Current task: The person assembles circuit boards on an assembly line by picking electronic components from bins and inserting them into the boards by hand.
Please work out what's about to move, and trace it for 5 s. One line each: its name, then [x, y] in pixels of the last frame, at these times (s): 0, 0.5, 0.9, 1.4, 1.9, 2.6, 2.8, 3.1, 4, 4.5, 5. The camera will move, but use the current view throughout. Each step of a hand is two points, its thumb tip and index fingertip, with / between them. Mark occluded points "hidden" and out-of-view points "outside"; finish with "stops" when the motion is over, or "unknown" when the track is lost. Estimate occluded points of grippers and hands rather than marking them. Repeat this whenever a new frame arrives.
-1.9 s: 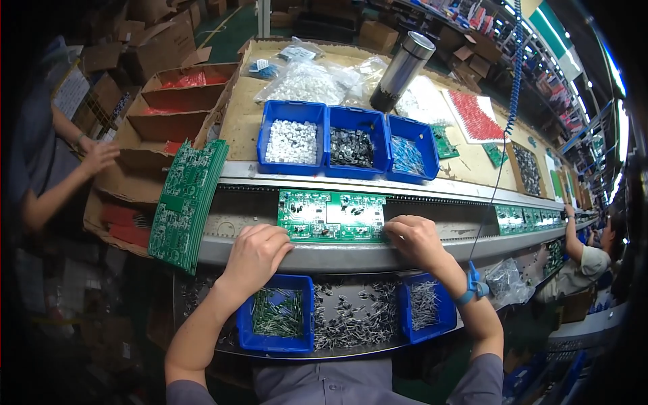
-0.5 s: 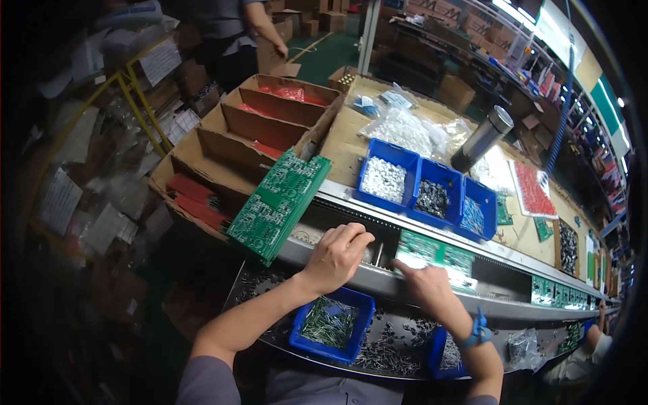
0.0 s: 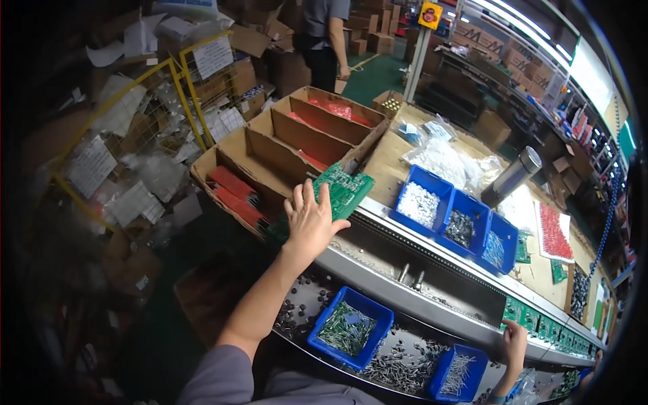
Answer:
green circuit board: [320, 205] [353, 199] [425, 277] [436, 277] [431, 274] stops
small white connector: hidden hidden hidden hidden hidden hidden hidden [410, 222] [396, 244] hidden hidden
small white connectors: hidden hidden hidden hidden hidden hidden [423, 205] [428, 215] [424, 216] [436, 223] [460, 254]
left hand: [344, 223]/[324, 188] [346, 234]/[343, 191] [397, 297]/[423, 268] [402, 289]/[418, 268] [389, 291]/[396, 272] [394, 295]/[400, 274] [395, 276]/[401, 263] [411, 232]/[411, 219] [393, 242]/[395, 241] stops
right hand: [507, 330]/[503, 323] [516, 328]/[515, 318] [512, 327]/[512, 317] [509, 326]/[510, 317] [484, 283]/[485, 274] [424, 210]/[422, 214] [427, 212]/[427, 211] [431, 220]/[430, 218] [428, 220]/[426, 218] [436, 228]/[436, 224] [454, 252]/[455, 249]

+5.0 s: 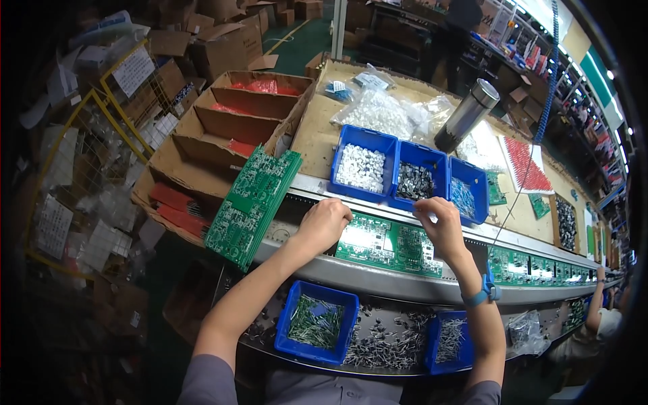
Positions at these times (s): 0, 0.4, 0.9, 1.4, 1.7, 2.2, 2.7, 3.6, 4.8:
small white connectors: [423, 213] [415, 232] [402, 234] hidden hidden hidden hidden hidden hidden
small black components: hidden hidden hidden hidden [410, 186] [413, 186] [401, 201] [420, 219] [410, 239]
left hand: [344, 219]/[346, 218] [345, 221]/[347, 216] [365, 272]/[367, 259] [364, 272]/[364, 262] [365, 273]/[363, 263] [368, 264]/[368, 252] [372, 228]/[371, 226] [345, 219]/[346, 216] [351, 229]/[352, 220]
right hand: [416, 212]/[416, 208] [410, 229]/[410, 224] [405, 234]/[402, 233] [409, 222]/[409, 219] [412, 187]/[411, 186] [410, 191]/[407, 187] [404, 204]/[402, 198] [421, 220]/[421, 216] [411, 240]/[410, 234]

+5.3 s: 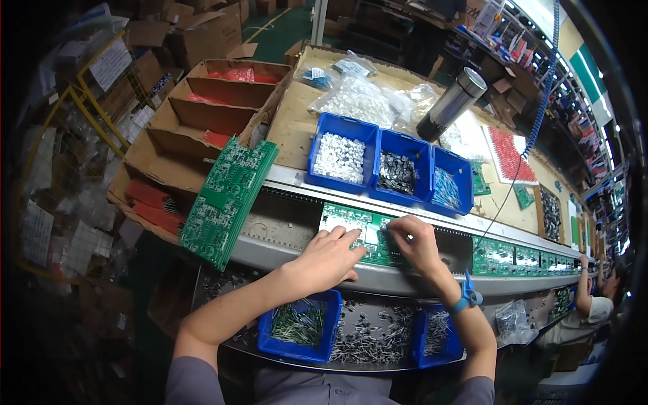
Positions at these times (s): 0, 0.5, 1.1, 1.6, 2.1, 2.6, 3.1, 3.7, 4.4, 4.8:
small blue components: hidden hidden hidden hidden [446, 177] [456, 175] [462, 175] [380, 243] [396, 247] [399, 237]
right hand: [393, 232]/[390, 226] [387, 230]/[386, 227] [441, 190]/[438, 184] [435, 187]/[438, 186] [447, 178]/[447, 175] [456, 176]/[455, 175] [461, 175]/[460, 173] [386, 247]/[381, 241] [400, 250]/[396, 242] [404, 246]/[397, 234]

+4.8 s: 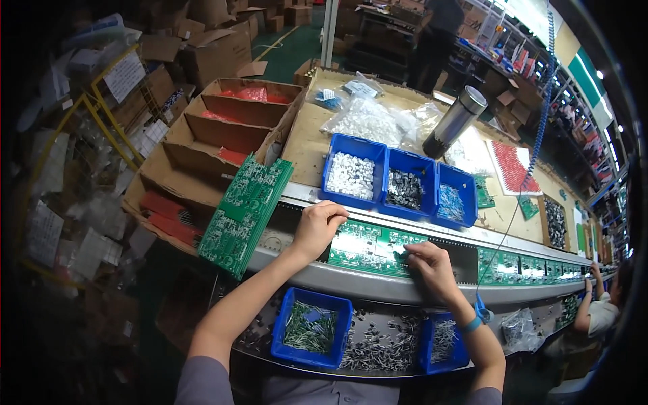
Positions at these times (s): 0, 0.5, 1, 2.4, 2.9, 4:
small blue components: [407, 250] [408, 253] [423, 239] hidden hidden hidden
left hand: [343, 217]/[344, 214] [344, 220]/[345, 214] [342, 219]/[342, 216] [363, 277]/[366, 259] [364, 277]/[365, 261] [366, 285]/[374, 269]
right hand: [412, 258]/[404, 247] [412, 253]/[409, 248] [424, 243]/[424, 236] [400, 230]/[398, 225] [400, 236]/[397, 232] [378, 350]/[372, 342]

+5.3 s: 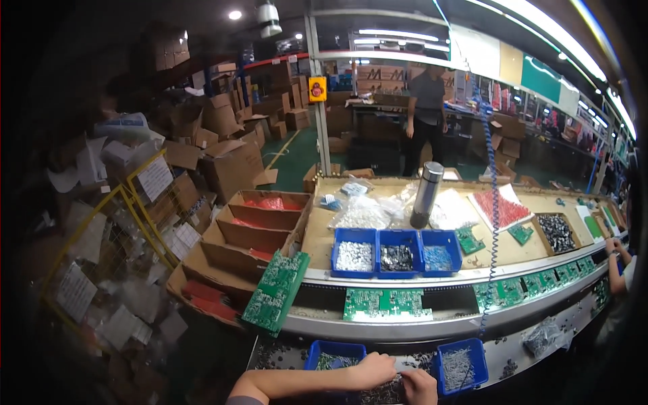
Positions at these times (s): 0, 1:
left hand: [386, 376]/[382, 375] [353, 302]/[353, 300]
right hand: [404, 380]/[403, 372] [399, 389]/[400, 385]

